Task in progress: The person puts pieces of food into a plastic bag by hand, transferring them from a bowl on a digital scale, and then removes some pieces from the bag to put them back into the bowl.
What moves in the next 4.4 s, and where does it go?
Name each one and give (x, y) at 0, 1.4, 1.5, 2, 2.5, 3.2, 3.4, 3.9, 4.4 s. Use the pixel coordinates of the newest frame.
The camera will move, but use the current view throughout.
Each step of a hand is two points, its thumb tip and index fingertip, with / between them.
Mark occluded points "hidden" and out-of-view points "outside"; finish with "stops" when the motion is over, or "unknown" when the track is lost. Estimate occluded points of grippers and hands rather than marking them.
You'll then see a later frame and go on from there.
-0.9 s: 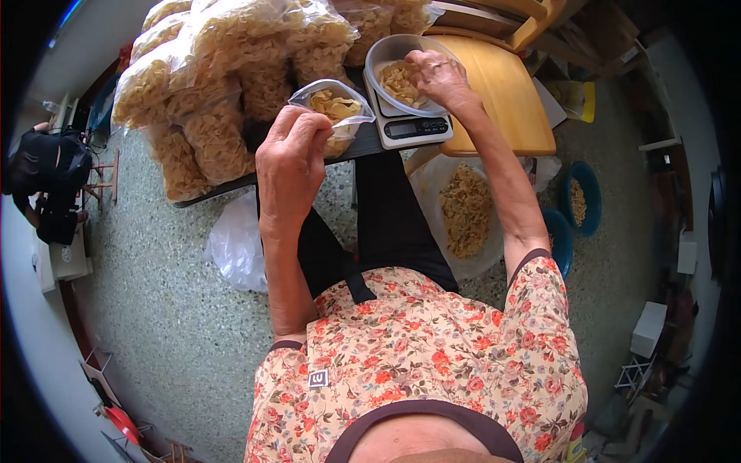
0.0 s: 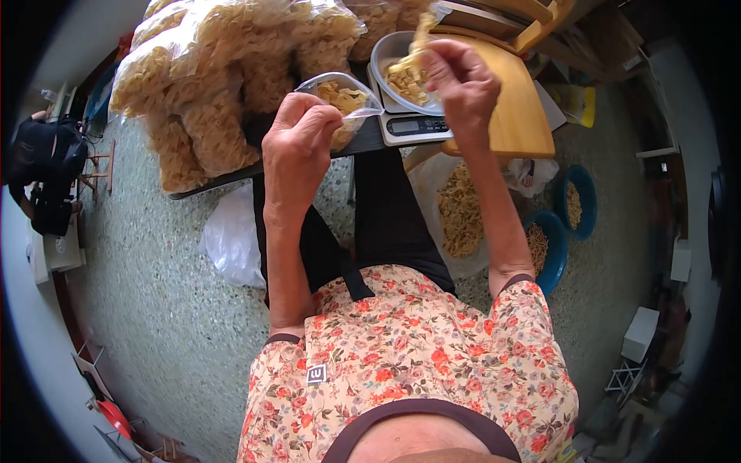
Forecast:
open clear plastic bag of dried food: (340, 110) (341, 114) (341, 113) (343, 113) (321, 115) (331, 116) stops
left hand: (338, 120)/(338, 115) (332, 121)/(333, 115) (332, 121)/(333, 115) (338, 122)/(340, 115) (324, 120)/(324, 115) (319, 124)/(320, 117) (322, 123)/(323, 116) stops
right hand: (421, 51)/(424, 48) (409, 73)/(404, 66) (410, 71)/(408, 66) (390, 58)/(393, 50) (332, 118)/(332, 106) (396, 75)/(398, 64) (397, 75)/(399, 68) (425, 56)/(423, 60) (397, 75)/(409, 70)

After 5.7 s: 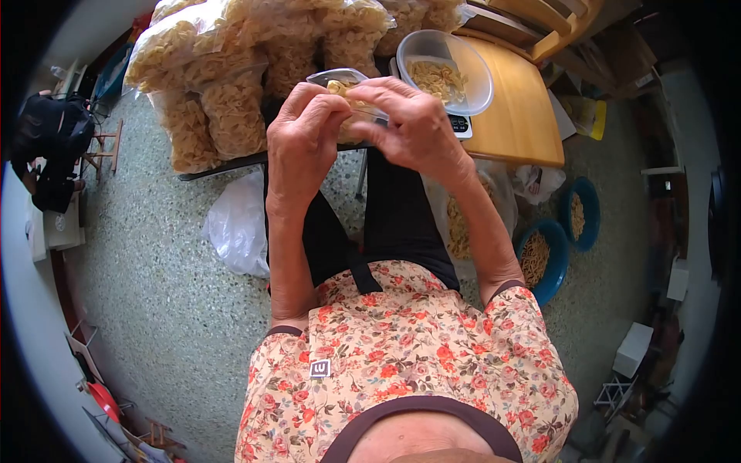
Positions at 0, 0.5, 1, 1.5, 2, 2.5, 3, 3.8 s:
open clear plastic bag of dried food: (346, 106) (346, 101) (358, 108) (357, 107) (362, 109) (358, 113) (347, 114) (356, 108)
pinch of yellow dried food strips: hidden hidden hidden hidden (462, 64) (362, 74) hidden hidden
right hand: (353, 123)/(352, 92) (331, 146)/(335, 116) (441, 69)/(438, 54) (451, 77)/(443, 66) (462, 59)/(470, 48) (370, 71)/(383, 55) (343, 108)/(336, 101) (447, 83)/(441, 66)

